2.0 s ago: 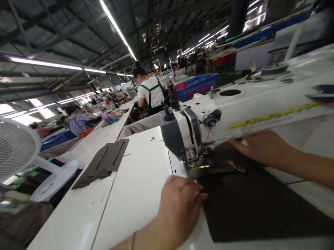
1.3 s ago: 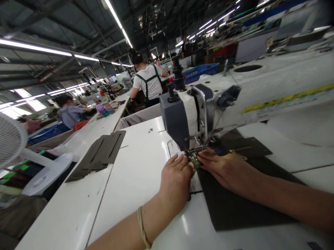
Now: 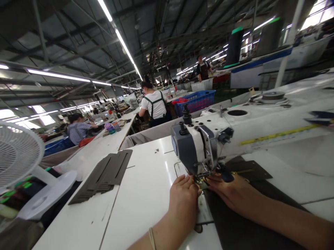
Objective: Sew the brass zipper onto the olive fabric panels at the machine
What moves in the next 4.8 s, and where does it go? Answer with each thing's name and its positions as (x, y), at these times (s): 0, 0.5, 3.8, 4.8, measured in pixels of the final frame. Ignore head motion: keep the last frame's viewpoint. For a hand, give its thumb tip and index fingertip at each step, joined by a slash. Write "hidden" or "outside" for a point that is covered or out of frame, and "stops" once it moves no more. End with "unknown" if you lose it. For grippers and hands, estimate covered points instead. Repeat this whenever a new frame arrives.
slotted olive strip: hidden hidden (158, 192) (157, 203)
left hand: (199, 189)/(201, 192) (199, 188)/(201, 193) (169, 245)/(166, 224) outside

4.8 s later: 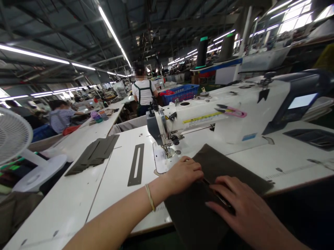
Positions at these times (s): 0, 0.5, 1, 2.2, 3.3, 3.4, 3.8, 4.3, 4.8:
olive fabric panel with brass zipper: (214, 194) (233, 172) (204, 190) (196, 176) (199, 181) (198, 180) (196, 171) (200, 166) (201, 169)
slotted olive strip: (137, 165) (137, 165) (137, 165) (137, 169) (159, 196) (173, 193) (176, 181) (172, 175) (174, 178)
left hand: (200, 180)/(200, 182) (191, 151)/(193, 153) (185, 212)/(175, 171) (152, 200)/(144, 171) (153, 174)/(158, 164) (164, 174)/(168, 166) (169, 174)/(172, 168) (165, 173)/(175, 165) (167, 172)/(174, 165)

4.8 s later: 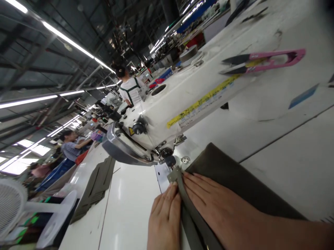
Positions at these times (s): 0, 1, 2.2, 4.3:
olive fabric panel with brass zipper: (232, 194) (201, 179) (209, 180) (202, 164)
slotted olive strip: (190, 214) (175, 204) (178, 203) (177, 179)
left hand: (176, 209)/(184, 192) (176, 184)/(179, 180) stops
right hand: (194, 210)/(179, 188) (195, 191)/(166, 182) (192, 188)/(166, 177) unknown

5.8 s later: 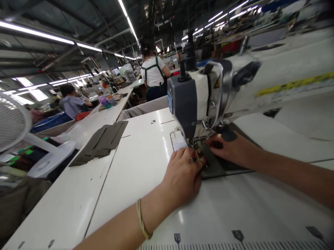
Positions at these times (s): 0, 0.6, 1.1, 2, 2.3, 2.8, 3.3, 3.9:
olive fabric panel with brass zipper: (230, 154) (227, 153) (229, 153) (237, 151) (236, 148) (228, 142) (218, 142) (222, 140)
slotted olive strip: (207, 158) (208, 158) (207, 157) (205, 158) (205, 156) (200, 150) stops
left hand: (199, 174)/(207, 161) (199, 171)/(206, 162) (197, 171)/(207, 162) (202, 177)/(208, 173) (199, 171)/(205, 169) (196, 157)/(199, 157) (192, 159)/(196, 158) (190, 157)/(193, 157)
right hand: (208, 147)/(209, 152) (207, 146)/(206, 150) (206, 142)/(208, 146) (225, 171)/(204, 172) (223, 166)/(203, 168) (214, 153)/(208, 162) (214, 149)/(207, 156) (212, 146)/(207, 153)

